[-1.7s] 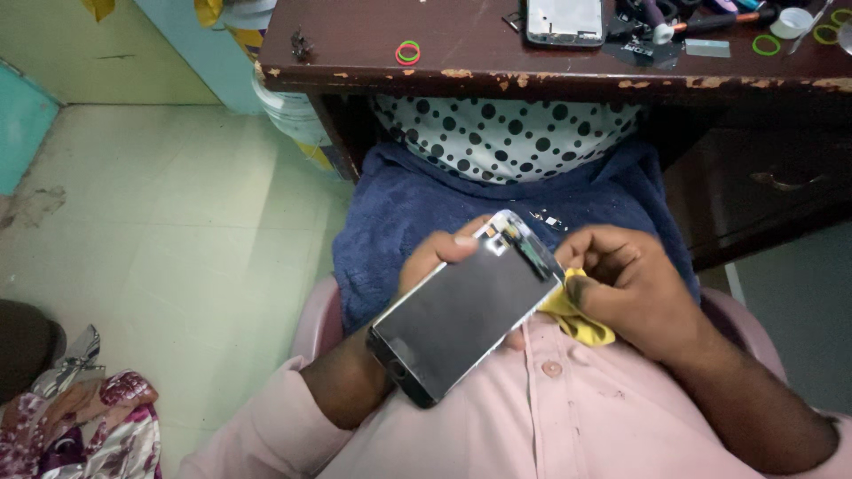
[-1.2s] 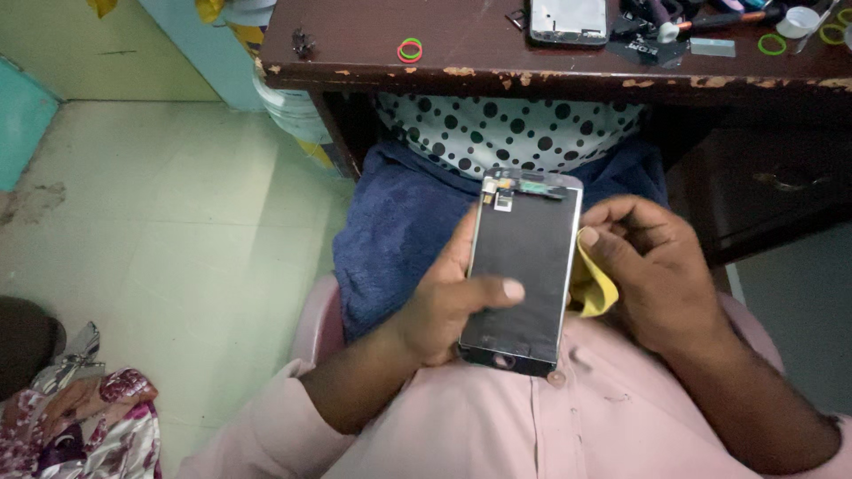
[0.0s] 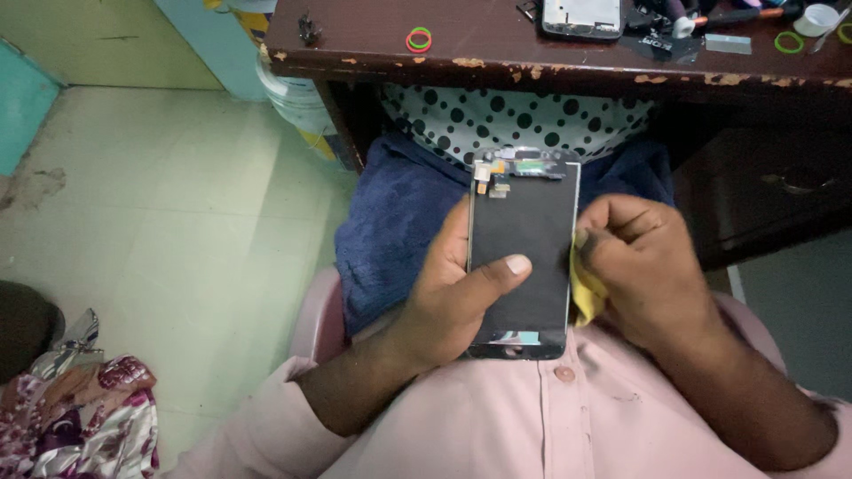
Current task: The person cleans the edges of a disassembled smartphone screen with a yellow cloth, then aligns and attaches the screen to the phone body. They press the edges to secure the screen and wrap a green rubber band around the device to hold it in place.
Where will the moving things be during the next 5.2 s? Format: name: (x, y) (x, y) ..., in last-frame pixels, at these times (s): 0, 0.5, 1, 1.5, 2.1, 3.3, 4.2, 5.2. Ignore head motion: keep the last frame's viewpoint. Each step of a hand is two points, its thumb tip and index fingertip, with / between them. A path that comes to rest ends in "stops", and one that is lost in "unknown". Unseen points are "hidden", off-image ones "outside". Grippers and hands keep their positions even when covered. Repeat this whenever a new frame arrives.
black smartphone screen panel: (522, 253) (511, 243) (446, 183) (455, 197) (531, 243) (482, 302) (531, 280) (532, 286)
yellow cleaning cloth: (586, 285) (573, 309) (537, 311) (557, 285) (632, 258) (599, 311) (610, 252) (613, 256)
left hand: (518, 264)/(527, 203) (507, 249)/(515, 187) (447, 194)/(409, 131) (459, 204)/(445, 164) (374, 198)/(515, 190) (471, 250)/(549, 227) (518, 249)/(500, 165) (525, 280)/(522, 179)
right hand: (581, 237)/(577, 247) (563, 268)/(569, 282) (541, 302)/(541, 312) (579, 239)/(565, 240) (640, 218)/(626, 218) (585, 266)/(558, 272) (622, 196)/(609, 182) (623, 202)/(609, 186)

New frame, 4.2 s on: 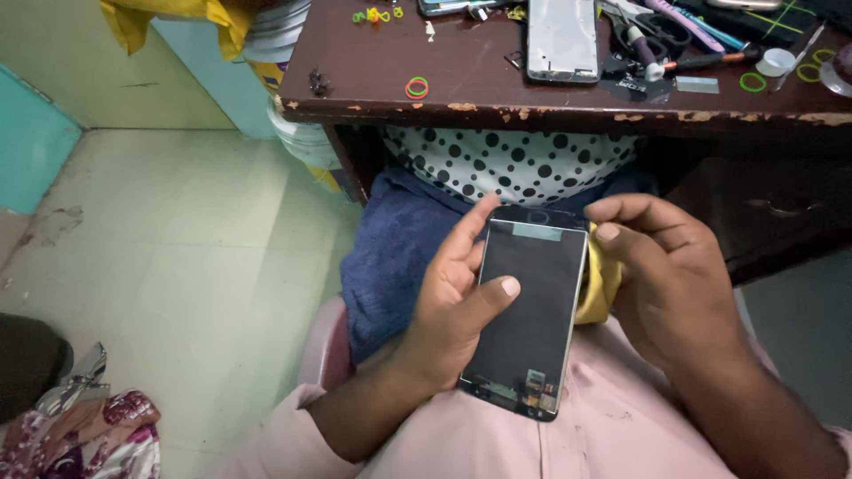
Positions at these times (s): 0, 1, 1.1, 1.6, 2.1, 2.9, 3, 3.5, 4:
black smartphone screen panel: (526, 310) (527, 316) (529, 315) (530, 308) (531, 314) (492, 272) (483, 265) (503, 278) (515, 298)
yellow cleaning cloth: (599, 282) (602, 285) (602, 288) (598, 297) (598, 305) (572, 355) (570, 355) (575, 315) (571, 316)
left hand: (511, 281)/(494, 202) (519, 310)/(515, 215) (526, 308)/(535, 231) (532, 297)/(543, 239) (530, 304)/(541, 239) (486, 260)/(482, 207) (477, 256)/(468, 198) (496, 261)/(493, 208) (508, 286)/(516, 223)
right hand: (607, 230)/(595, 217) (609, 235)/(596, 220) (606, 239)/(595, 215) (598, 244)/(595, 232) (592, 248)/(589, 222) (550, 330)/(533, 259) (547, 332)/(530, 260) (576, 274)/(564, 259) (565, 274)/(572, 210)

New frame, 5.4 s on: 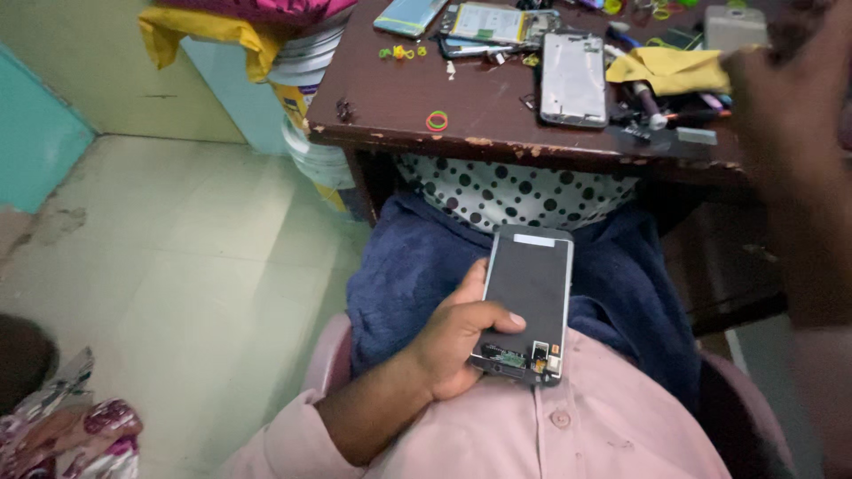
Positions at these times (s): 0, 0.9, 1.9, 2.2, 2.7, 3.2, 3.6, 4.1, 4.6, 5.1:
black smartphone screen panel: (524, 303) (677, 270) (738, 260) (738, 263) (698, 271) (649, 300) (681, 307) (712, 256) (659, 240) (660, 234)
yellow cleaning cloth: (672, 69) (709, 84) stops
phone body with silver inner plate: (574, 80) (574, 80) (556, 59) (557, 50) (544, 270) (569, 306) (526, 339) (534, 369) (546, 413) (543, 414)
left hand: (512, 325)/(524, 262) (693, 122)/(669, 101) (572, 38)/(557, 37) (564, 16)/(574, 14) (521, 248)/(574, 216) (549, 304)/(545, 203) (500, 237)/(571, 248) (527, 253)/(591, 299) (546, 256)/(632, 319) (539, 259)/(626, 310)
right hand: (733, 49)/(770, 8) (724, 291)/(666, 250) (788, 274)/(728, 252) (791, 276)/(725, 256) (745, 296)/(671, 251) (664, 362)/(657, 283) (714, 332)/(677, 291) (743, 304)/(721, 314) (722, 239)/(739, 207) (713, 222)/(738, 177)

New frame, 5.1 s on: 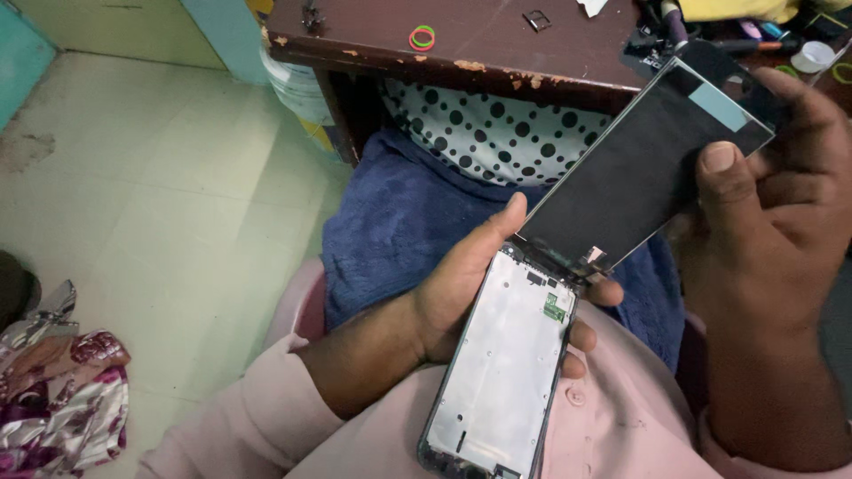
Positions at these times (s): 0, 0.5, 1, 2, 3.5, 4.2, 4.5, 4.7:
black smartphone screen panel: (646, 166) (637, 151) (637, 152) (666, 195) (650, 168) (627, 154) (634, 156) (635, 156)
left hand: (509, 196)/(597, 255) (505, 196)/(594, 250) (503, 195)/(593, 270) (513, 219)/(570, 263) (510, 208)/(576, 272) (495, 200)/(558, 260) (501, 201)/(564, 262) (499, 203)/(566, 263)
right hand: (709, 151)/(748, 98) (647, 267)/(662, 231) (597, 289)/(605, 273) (566, 335)/(561, 305) (575, 329)/(573, 298) (567, 318)/(568, 290) (572, 317)/(564, 292) (574, 316)/(562, 288)

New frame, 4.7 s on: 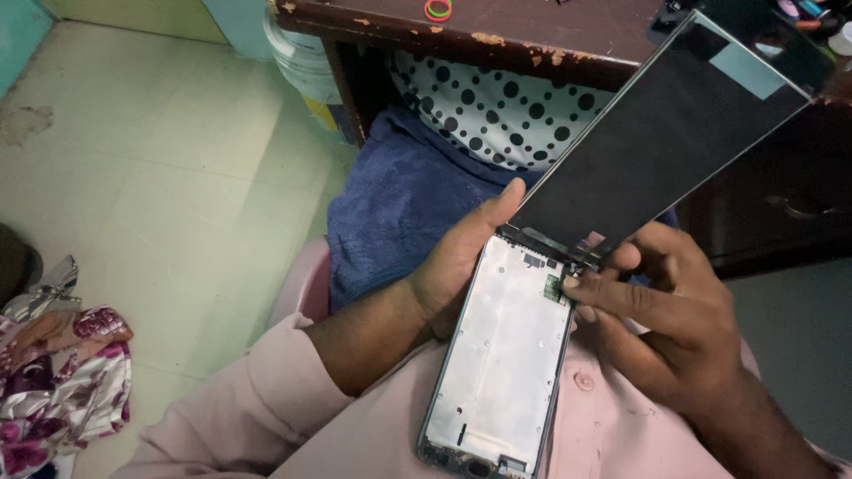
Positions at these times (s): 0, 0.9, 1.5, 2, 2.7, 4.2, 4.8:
black smartphone screen panel: (659, 140) (667, 145) (670, 148) (671, 162) (684, 179) (696, 380) (677, 333)
phone body with silver inner plate: (497, 355) (495, 357) (492, 366) (491, 377) (497, 378) (495, 395) (495, 391)
left hand: (510, 188)/(579, 252) (514, 191)/(578, 255) (501, 194)/(566, 242) (494, 208)/(570, 263) (505, 216)/(570, 275) (500, 319)/(590, 278) (507, 271)/(591, 294)
right hand: (585, 307)/(573, 278) (579, 313)/(567, 288) (559, 323)/(555, 303) (563, 331)/(547, 312) (621, 325)/(619, 289) (585, 339)/(582, 300) (569, 335)/(566, 310)

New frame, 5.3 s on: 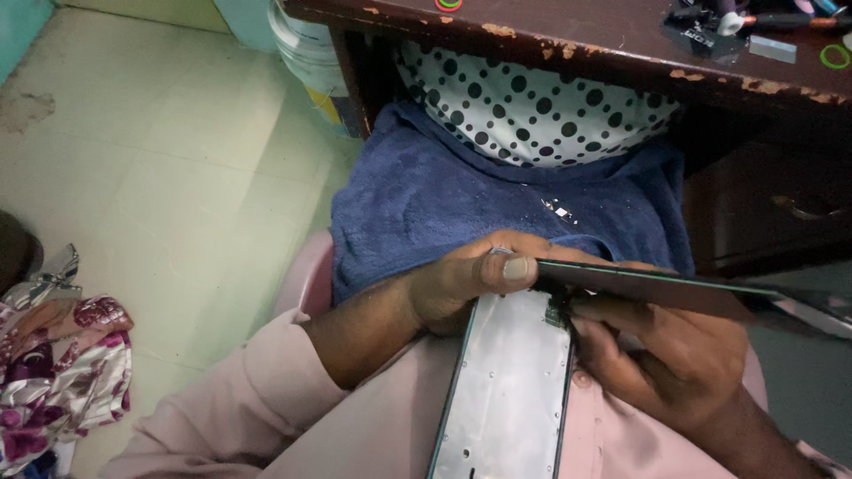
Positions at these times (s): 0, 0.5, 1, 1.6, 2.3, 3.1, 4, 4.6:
black smartphone screen panel: (692, 295) (689, 343) (689, 365) (688, 360) (678, 210) (637, 139) (606, 103) (654, 136)
phone body with silver inner plate: (506, 389) (507, 395) (508, 399) (509, 400) (575, 299) (577, 307) (583, 313) (580, 319)
left hand: (522, 266)/(599, 285) (525, 291)/(598, 306) (528, 307)/(596, 311) (532, 303)/(599, 311) (579, 214)/(573, 179) (591, 199)/(601, 176) (590, 196)/(598, 174) (600, 211)/(608, 191)
right hand: (573, 323)/(579, 296) (566, 345)/(559, 307) (563, 355)/(557, 314) (567, 359)/(559, 315) (616, 249)/(607, 219) (620, 231)/(614, 217) (622, 193)/(615, 196) (609, 225)/(607, 200)

